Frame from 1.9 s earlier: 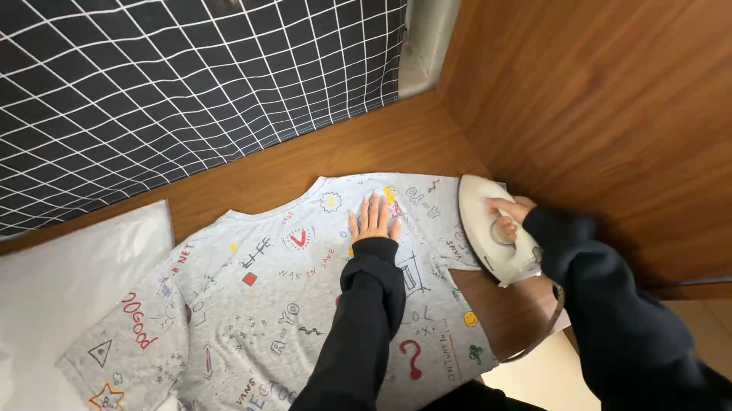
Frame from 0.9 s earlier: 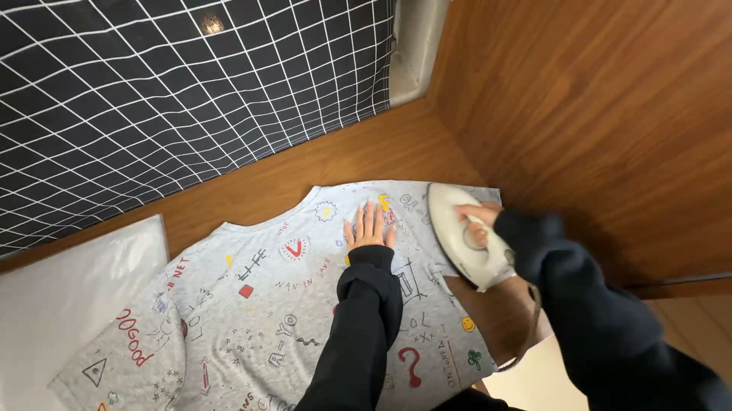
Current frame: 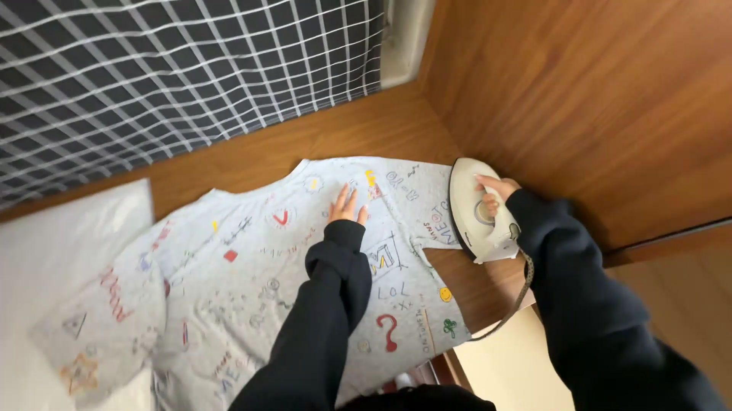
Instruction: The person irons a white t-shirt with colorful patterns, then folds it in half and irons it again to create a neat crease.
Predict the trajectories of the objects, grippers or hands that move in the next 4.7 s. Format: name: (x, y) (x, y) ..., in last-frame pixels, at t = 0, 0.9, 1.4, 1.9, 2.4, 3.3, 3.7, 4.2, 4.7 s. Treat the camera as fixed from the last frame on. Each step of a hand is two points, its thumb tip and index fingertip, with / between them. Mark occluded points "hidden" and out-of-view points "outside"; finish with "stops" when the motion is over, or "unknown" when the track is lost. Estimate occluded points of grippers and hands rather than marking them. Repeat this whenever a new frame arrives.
white corded iron: (484, 211) (428, 322) (381, 363) outside (275, 401) outside outside outside outside
left hand: (365, 208)/(356, 192) (450, 320)/(436, 320) (407, 361)/(399, 356) outside (288, 397)/(265, 387) outside outside outside outside
right hand: (473, 179)/(475, 190) (430, 282)/(423, 285) (399, 297)/(395, 271) (398, 295)/(394, 266) (366, 308)/(362, 286) (353, 326)/(346, 298) (353, 315)/(348, 289) (340, 314)/(337, 288) (342, 314)/(339, 288)

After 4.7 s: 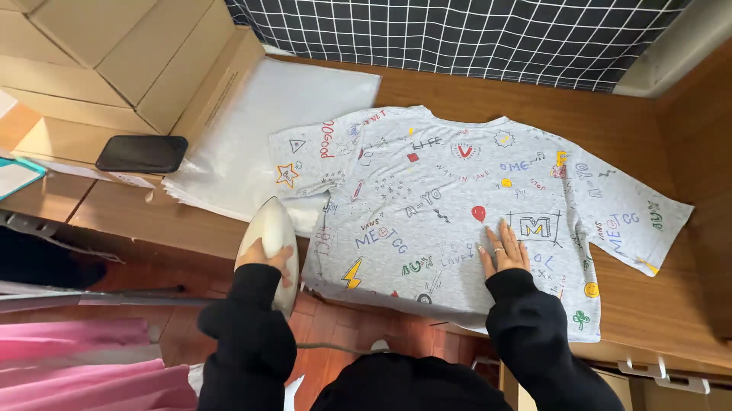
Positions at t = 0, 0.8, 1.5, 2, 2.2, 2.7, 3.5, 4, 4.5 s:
white corded iron: (269, 253) (394, 237) (370, 218) (381, 228) (345, 219) (354, 217) (457, 222) (368, 191) (399, 189)
left hand: (284, 248)/(273, 254) (405, 228)/(393, 227) (392, 205)/(376, 210) (398, 216)/(386, 219) (361, 205)/(351, 209) (374, 202)/(357, 204) (480, 221)/(461, 221) (378, 176)/(358, 185) (423, 179)/(400, 176)
right hand: (481, 250)/(488, 230) (481, 250)/(487, 231) (481, 249)/(487, 230) (483, 251)/(488, 232) (483, 249)/(488, 231) (481, 250)/(487, 228) (492, 211)/(495, 197) (492, 210)/(496, 195) (482, 202)/(485, 182)

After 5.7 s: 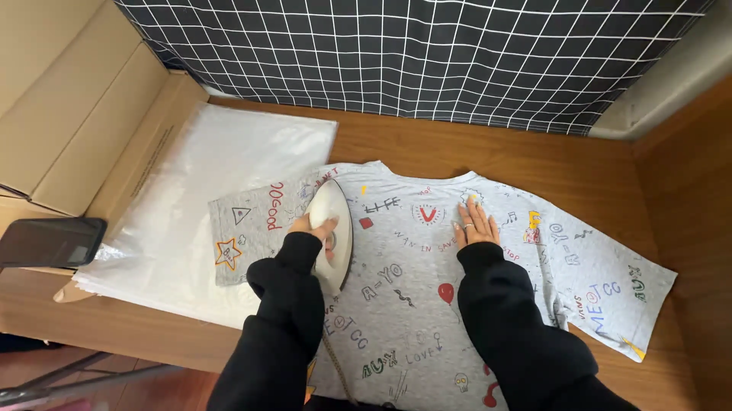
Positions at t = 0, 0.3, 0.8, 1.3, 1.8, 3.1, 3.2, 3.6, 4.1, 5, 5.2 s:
white corded iron: (329, 234) (355, 234) (404, 234) (313, 223) (285, 221) (284, 221) (278, 221) (325, 227) (316, 221) (388, 236) (367, 235)
left hand: (330, 217)/(317, 223) (380, 224)/(351, 217) (417, 225)/(402, 225) (326, 202)/(302, 202) (317, 204)/(282, 198) (292, 195)/(276, 200) (289, 194)/(268, 199) (342, 207)/(320, 207) (326, 197)/(309, 203) (408, 217)/(387, 221) (382, 216)/(357, 215)

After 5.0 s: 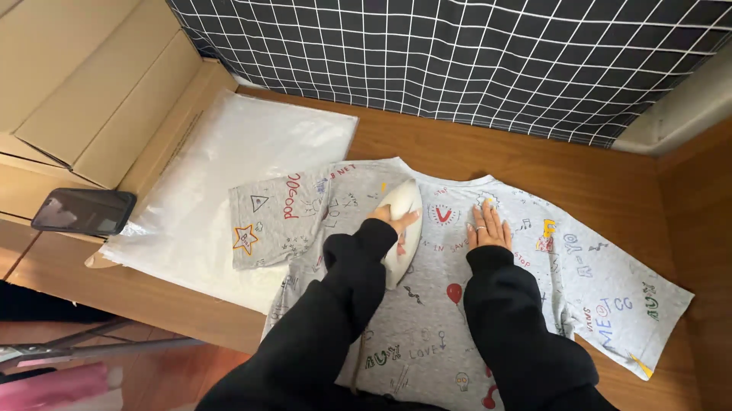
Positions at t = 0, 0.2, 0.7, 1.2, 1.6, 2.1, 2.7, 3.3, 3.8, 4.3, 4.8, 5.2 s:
white corded iron: (398, 231) (377, 229) (313, 229) (409, 263) (377, 264) (290, 266) (399, 302) (265, 312) (308, 310) (298, 321) (274, 318) (387, 346)
left hand: (419, 214)/(398, 216) (394, 211)/(369, 208) (337, 210)/(309, 212) (433, 256)/(406, 244) (388, 248)/(363, 243) (299, 251)/(277, 255) (422, 300)/(401, 303) (286, 297)/(258, 293) (328, 299)/(297, 289) (313, 308)/(284, 305) (298, 307)/(266, 302) (414, 353)/(393, 346)
right hand: (469, 228)/(475, 208) (468, 227)/(474, 209) (469, 224)/(474, 207) (468, 225)/(474, 208) (468, 226)/(474, 209) (468, 225)/(475, 207) (468, 225)/(474, 207) (469, 225)/(475, 207) (469, 224)/(475, 206) (469, 225)/(474, 207) (457, 247)/(463, 227) (448, 329)/(460, 303)

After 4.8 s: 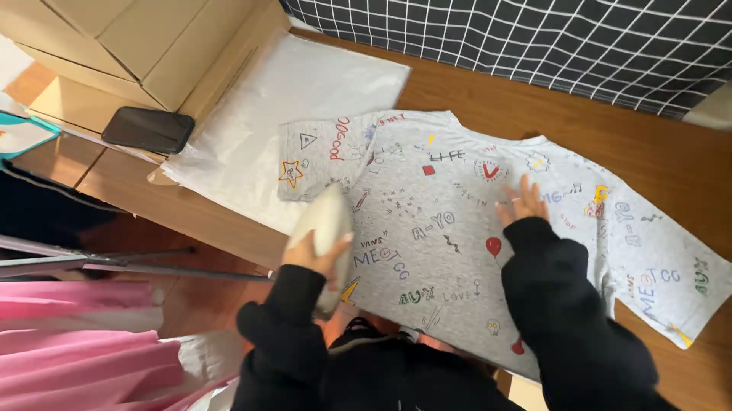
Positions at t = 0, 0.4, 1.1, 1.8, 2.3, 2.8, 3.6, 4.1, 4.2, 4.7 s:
white corded iron: (321, 245) (430, 280) (319, 285) (315, 300) (406, 336) (270, 314) (256, 271) (279, 205) (287, 190) (328, 146)
left hand: (347, 235)/(313, 232) (459, 285)/(434, 283) (345, 290)/(319, 275) (348, 309)/(327, 285) (434, 337)/(416, 322) (293, 306)/(280, 299) (261, 248)/(258, 247) (299, 177)/(291, 181) (312, 166)/(303, 173) (348, 118)/(340, 134)
right hand: (499, 207)/(507, 188) (480, 283)/(495, 260) (486, 279)/(502, 260) (488, 277)/(505, 259) (489, 277)/(504, 259) (488, 278)/(504, 259) (436, 237)/(447, 214) (389, 200)/(393, 179) (390, 198)/(395, 178) (391, 191)/(390, 174)

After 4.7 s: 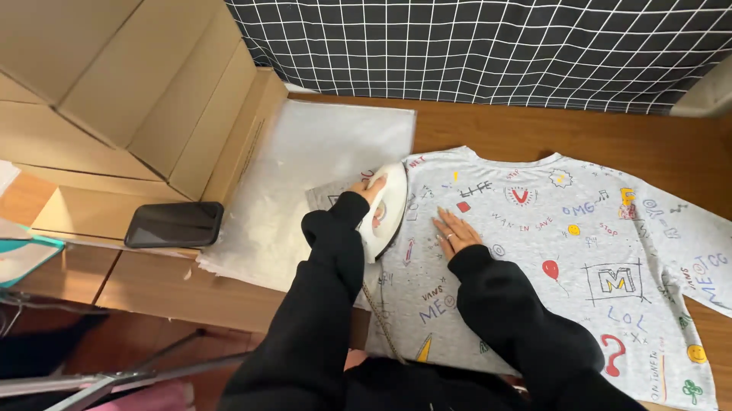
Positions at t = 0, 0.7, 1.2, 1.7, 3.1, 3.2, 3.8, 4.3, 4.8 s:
white corded iron: (380, 210) (324, 212) (334, 211) (381, 213) (290, 226) (318, 232) (560, 258) outside outside
left hand: (402, 181)/(384, 194) (324, 179)/(307, 191) (359, 176)/(339, 186) (398, 178)/(378, 195) (336, 197)/(305, 210) (372, 200)/(343, 210) (624, 274)/(576, 260) (615, 319)/(619, 331) (647, 355)/(651, 366)
right hand: (439, 237)/(433, 221) (442, 237)/(435, 220) (466, 218)/(471, 199) (468, 225)/(476, 205) (470, 219)/(478, 199) (471, 209)/(480, 193) (616, 221)/(548, 229) outside outside

